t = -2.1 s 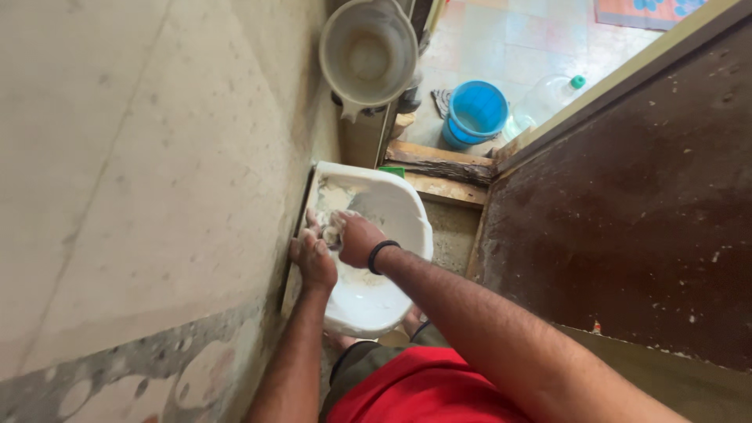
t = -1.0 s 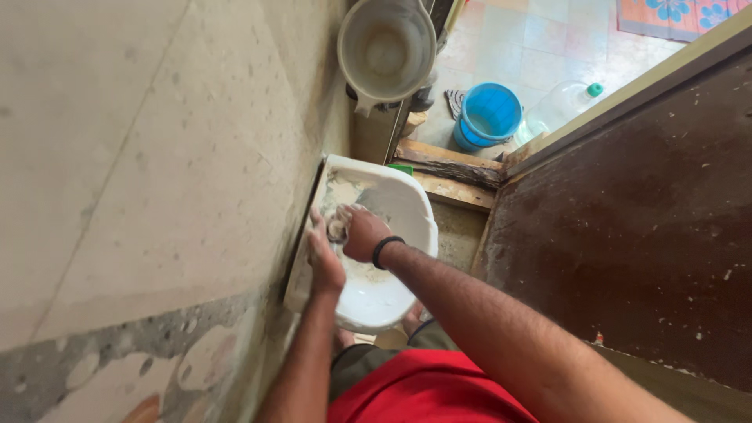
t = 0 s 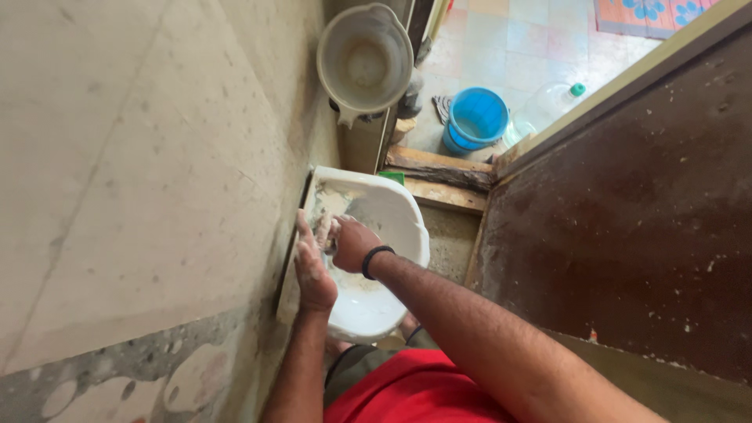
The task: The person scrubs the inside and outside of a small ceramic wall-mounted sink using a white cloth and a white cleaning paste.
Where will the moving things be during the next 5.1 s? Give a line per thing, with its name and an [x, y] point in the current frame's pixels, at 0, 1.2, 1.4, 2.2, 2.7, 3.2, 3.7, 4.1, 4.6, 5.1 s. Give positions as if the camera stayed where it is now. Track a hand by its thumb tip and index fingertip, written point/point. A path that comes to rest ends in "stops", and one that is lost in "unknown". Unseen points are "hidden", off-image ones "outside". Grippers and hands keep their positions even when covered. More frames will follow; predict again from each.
soapy white scrubbing cloth: [309, 235] [301, 262] [302, 242] [305, 244] [304, 240] [300, 240] [297, 247] [303, 253] [307, 255] [295, 248]
left hand: [294, 246]/[299, 212] [309, 277]/[300, 248] [313, 254]/[294, 225] [312, 245]/[309, 244] [314, 243]/[311, 244] [309, 247]/[309, 255] [313, 252]/[313, 252] [316, 256]/[318, 257] [324, 257]/[326, 258] [315, 257]/[319, 257]

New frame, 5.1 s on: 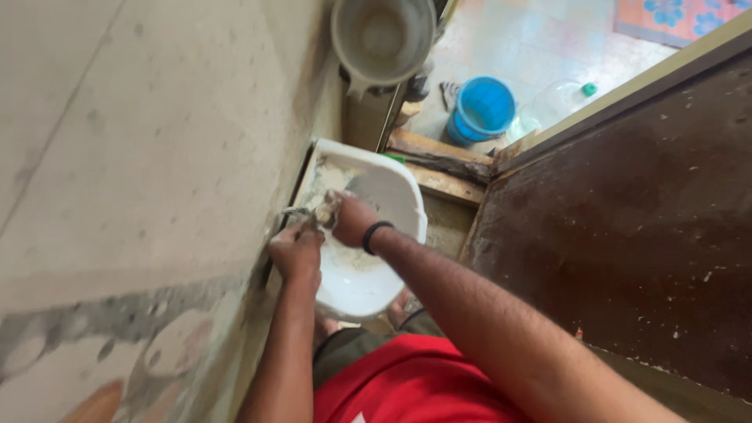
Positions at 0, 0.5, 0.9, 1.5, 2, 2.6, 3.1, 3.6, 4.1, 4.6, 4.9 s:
soapy white scrubbing cloth: [295, 219] [300, 215] [303, 220] [296, 217] [297, 213] [341, 234] [403, 215] [341, 286] [352, 253] [401, 189] [406, 248]
left hand: [314, 231]/[317, 231] [318, 232]/[321, 230] [314, 225]/[320, 228] [313, 222]/[316, 223] [311, 221]/[315, 221] [354, 258]/[353, 252] [329, 208]/[327, 195] [348, 199]/[345, 185] [339, 299]/[325, 264] [378, 301]/[364, 278] [334, 308]/[340, 272]
right hand: [334, 226]/[330, 207] [333, 226]/[330, 207] [332, 223]/[329, 203] [334, 220]/[329, 199] [331, 218]/[329, 201] [375, 232]/[372, 228] [404, 238]/[398, 227] [340, 297]/[331, 279] [349, 258]/[347, 250] [398, 226]/[401, 221] [391, 283]/[390, 255]

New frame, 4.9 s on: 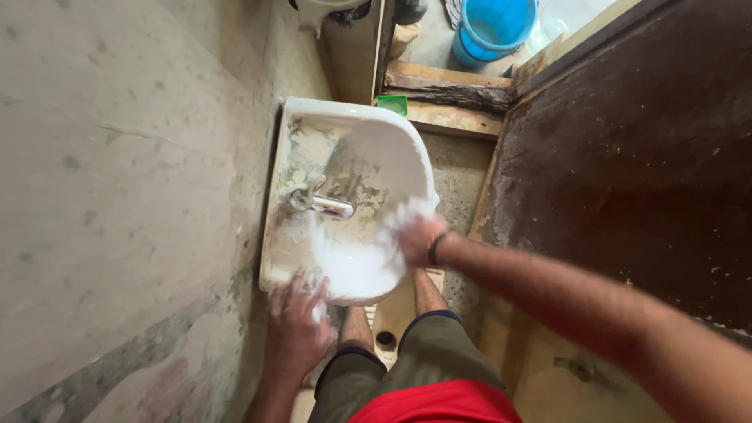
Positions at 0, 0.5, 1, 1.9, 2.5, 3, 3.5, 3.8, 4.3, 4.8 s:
soapy white scrubbing cloth: [403, 223] [402, 247] [399, 256] [418, 196] [398, 192] [355, 279] [314, 266] [284, 238] [388, 160] [413, 162]
left hand: [327, 317]/[325, 276] [340, 312]/[326, 274] [362, 304]/[362, 276] [355, 284]/[354, 267] [316, 279]/[326, 254] [275, 284]/[286, 256] [249, 300]/[265, 278] [246, 323]/[258, 302] [366, 305]/[357, 287] [382, 302]/[367, 271]
right hand: [391, 267]/[387, 233] [392, 277]/[381, 257] [385, 249]/[393, 243] [402, 197]/[407, 197] [384, 221]/[388, 209] [363, 298]/[342, 268] [293, 301]/[296, 267] [262, 298]/[269, 270] [386, 194]/[383, 178] [408, 199]/[399, 186]

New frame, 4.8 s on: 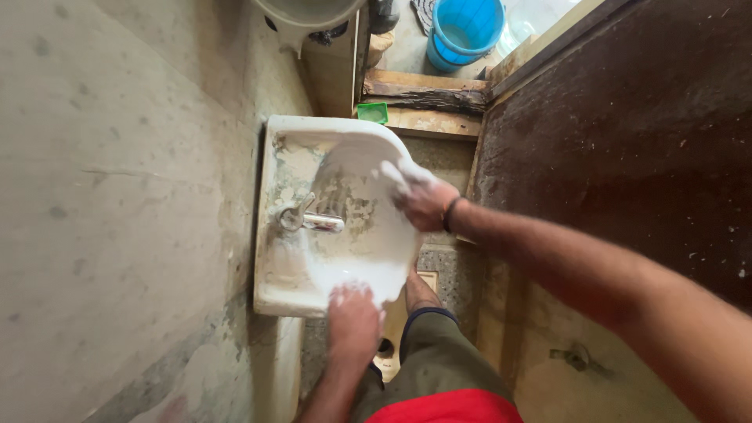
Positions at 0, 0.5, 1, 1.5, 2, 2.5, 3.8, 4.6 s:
soapy white scrubbing cloth: [402, 176] [406, 237] [396, 218] [396, 145] [281, 118] [389, 260] [360, 264] [349, 184]
left hand: [381, 317]/[364, 287] [363, 327]/[352, 291] [368, 300]/[355, 278] [399, 257]/[383, 243] [387, 256]/[367, 237] [355, 309]/[348, 278] [337, 317]/[316, 280] [358, 333]/[346, 296]
right hand: [400, 213]/[390, 200] [418, 262]/[412, 257] [417, 242]/[409, 241] [392, 177]/[383, 147] [316, 157]/[287, 120] [385, 253]/[390, 249] [372, 274]/[362, 258] [362, 218]/[364, 213]

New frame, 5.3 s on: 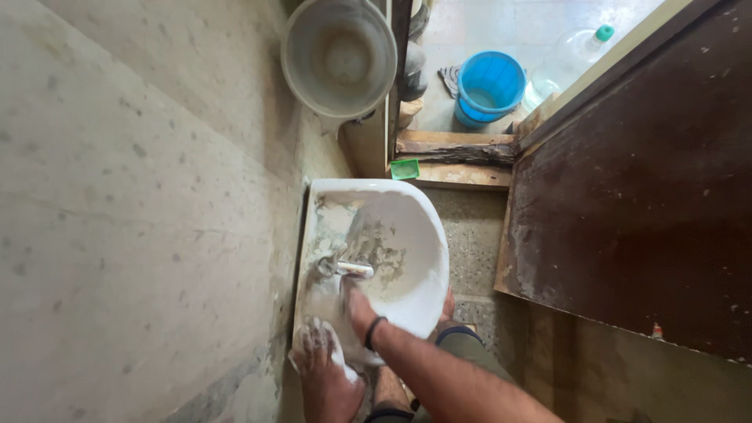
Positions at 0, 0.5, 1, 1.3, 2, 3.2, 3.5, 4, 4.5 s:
soapy white scrubbing cloth: [348, 289] [425, 291] [403, 328] [422, 256] [410, 205] [423, 210] [303, 162] [429, 284] [415, 257]
left hand: [358, 363]/[327, 317] [364, 380]/[336, 323] [371, 370]/[350, 324] [370, 365]/[369, 327] [414, 325]/[403, 294] [402, 337]/[382, 318] [430, 296]/[394, 265] [348, 335]/[321, 320] [409, 340]/[387, 315]
right hand: [330, 314]/[327, 296] [424, 335]/[404, 309] [419, 350]/[407, 340] [417, 303]/[418, 283] [427, 225]/[422, 221] [409, 222]/[413, 204] [343, 197]/[289, 164] [418, 277]/[427, 272] [402, 292]/[415, 277]

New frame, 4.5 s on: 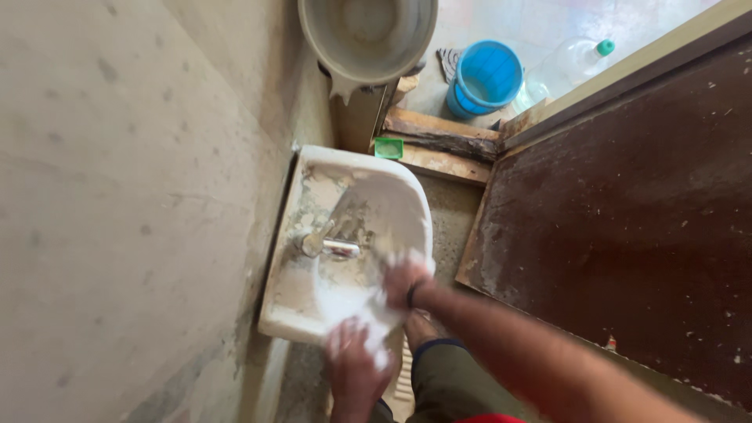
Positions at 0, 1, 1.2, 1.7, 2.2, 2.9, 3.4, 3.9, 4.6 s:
soapy white scrubbing cloth: [397, 266] [334, 349] [407, 254] [339, 345] [399, 232] [389, 191] [416, 253] [421, 227] [387, 224]
left hand: [383, 353]/[364, 324] [275, 349]/[287, 322] [337, 365]/[350, 344] [327, 347]/[312, 319] [410, 350]/[391, 327] [399, 354]/[380, 323] [356, 354]/[337, 317] [401, 347]/[379, 306] [363, 345]/[343, 303]
right hand: [380, 300]/[393, 285] [337, 375]/[327, 342] [402, 293]/[401, 280] [336, 359]/[333, 336] [391, 251]/[391, 236] [391, 221]/[380, 209] [396, 284]/[404, 250] [401, 227]/[415, 221] [375, 259]/[374, 231]

